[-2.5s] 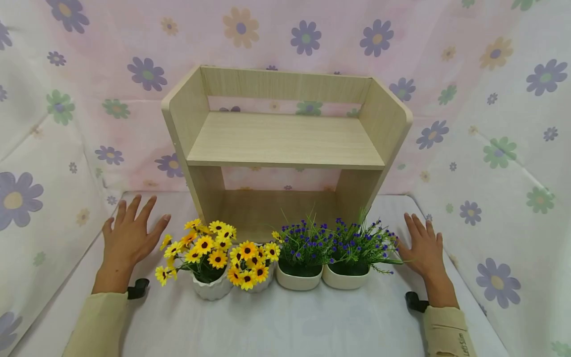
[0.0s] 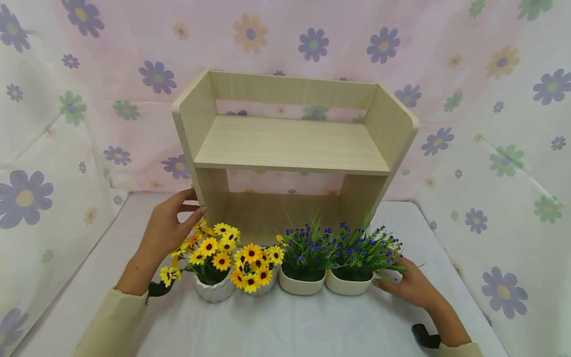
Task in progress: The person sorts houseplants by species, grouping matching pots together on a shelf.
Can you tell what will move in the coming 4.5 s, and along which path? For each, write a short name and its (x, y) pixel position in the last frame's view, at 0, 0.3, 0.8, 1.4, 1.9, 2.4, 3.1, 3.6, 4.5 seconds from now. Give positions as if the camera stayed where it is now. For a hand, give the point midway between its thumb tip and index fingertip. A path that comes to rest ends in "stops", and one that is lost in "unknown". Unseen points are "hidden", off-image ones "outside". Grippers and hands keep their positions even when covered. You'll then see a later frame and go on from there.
purple flowers in oval cream pot: (352, 270) (352, 270) (352, 271) (352, 270) (355, 270) (365, 258) (377, 227) (382, 192) (366, 144)
right hand: (366, 269) (361, 270) (357, 272) (356, 270) (359, 270) (371, 260) (384, 232) (385, 198) (368, 154)

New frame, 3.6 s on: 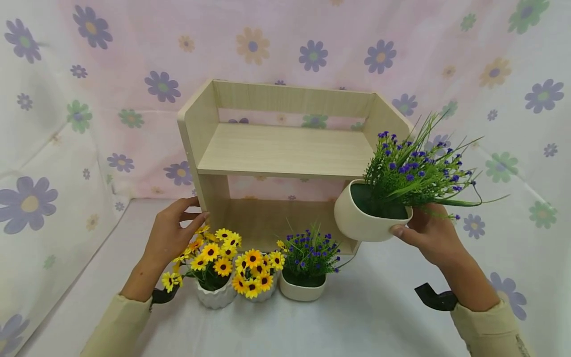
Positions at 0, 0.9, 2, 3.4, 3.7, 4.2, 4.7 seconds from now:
purple flowers in oval cream pot: (381, 197) (365, 150) (356, 132) (352, 126) stops
right hand: (383, 203) (366, 160) (364, 139) (366, 159) (376, 183) (366, 215) (350, 228)

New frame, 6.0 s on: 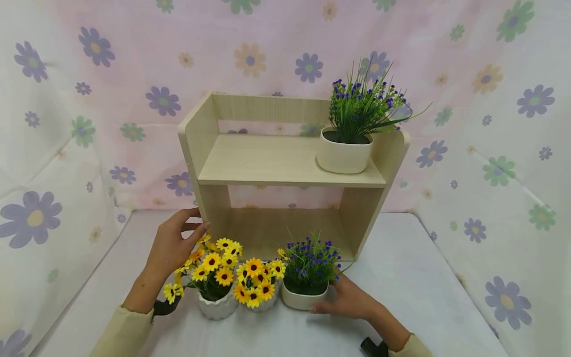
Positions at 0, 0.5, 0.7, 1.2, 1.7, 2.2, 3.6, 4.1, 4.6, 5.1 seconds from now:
purple flowers in oval cream pot: (305, 283) (306, 282) (306, 282) (309, 278) (316, 269) (321, 255) (302, 176) (281, 152) (268, 139) (257, 131)
right hand: (305, 281) (304, 279) (305, 278) (307, 275) (313, 266) (321, 253) (304, 181) (282, 161) (272, 149) (259, 142)

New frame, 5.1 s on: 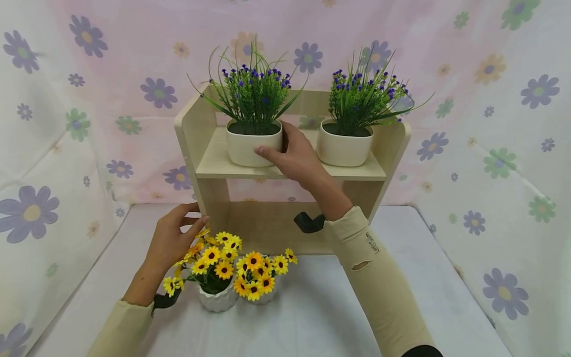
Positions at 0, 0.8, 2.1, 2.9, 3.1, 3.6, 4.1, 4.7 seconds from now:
right hand: (258, 136) (252, 133) (287, 178) (282, 223) (277, 238) (261, 269) (253, 275) (254, 275)

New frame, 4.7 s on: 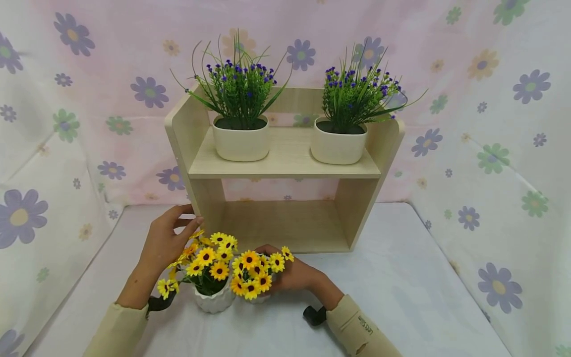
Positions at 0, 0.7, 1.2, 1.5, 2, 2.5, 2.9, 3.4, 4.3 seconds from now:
orange-yellow daisies in white pot: (254, 276) (274, 257) (288, 239) (297, 230) (313, 218) (321, 215) (324, 212) stops
right hand: (249, 275) (268, 255) (284, 239) (292, 231) (310, 221) (322, 217) (325, 214) (325, 214) (324, 225)

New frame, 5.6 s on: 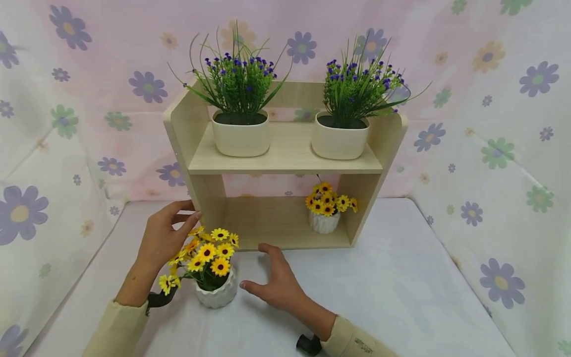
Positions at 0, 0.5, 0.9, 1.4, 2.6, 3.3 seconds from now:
yellow daisies in white pot: (211, 272) (211, 272) (211, 271) (210, 270) (240, 234) (255, 220)
right hand: (244, 263) (220, 273) (209, 273) (209, 275) (238, 241) (252, 227)

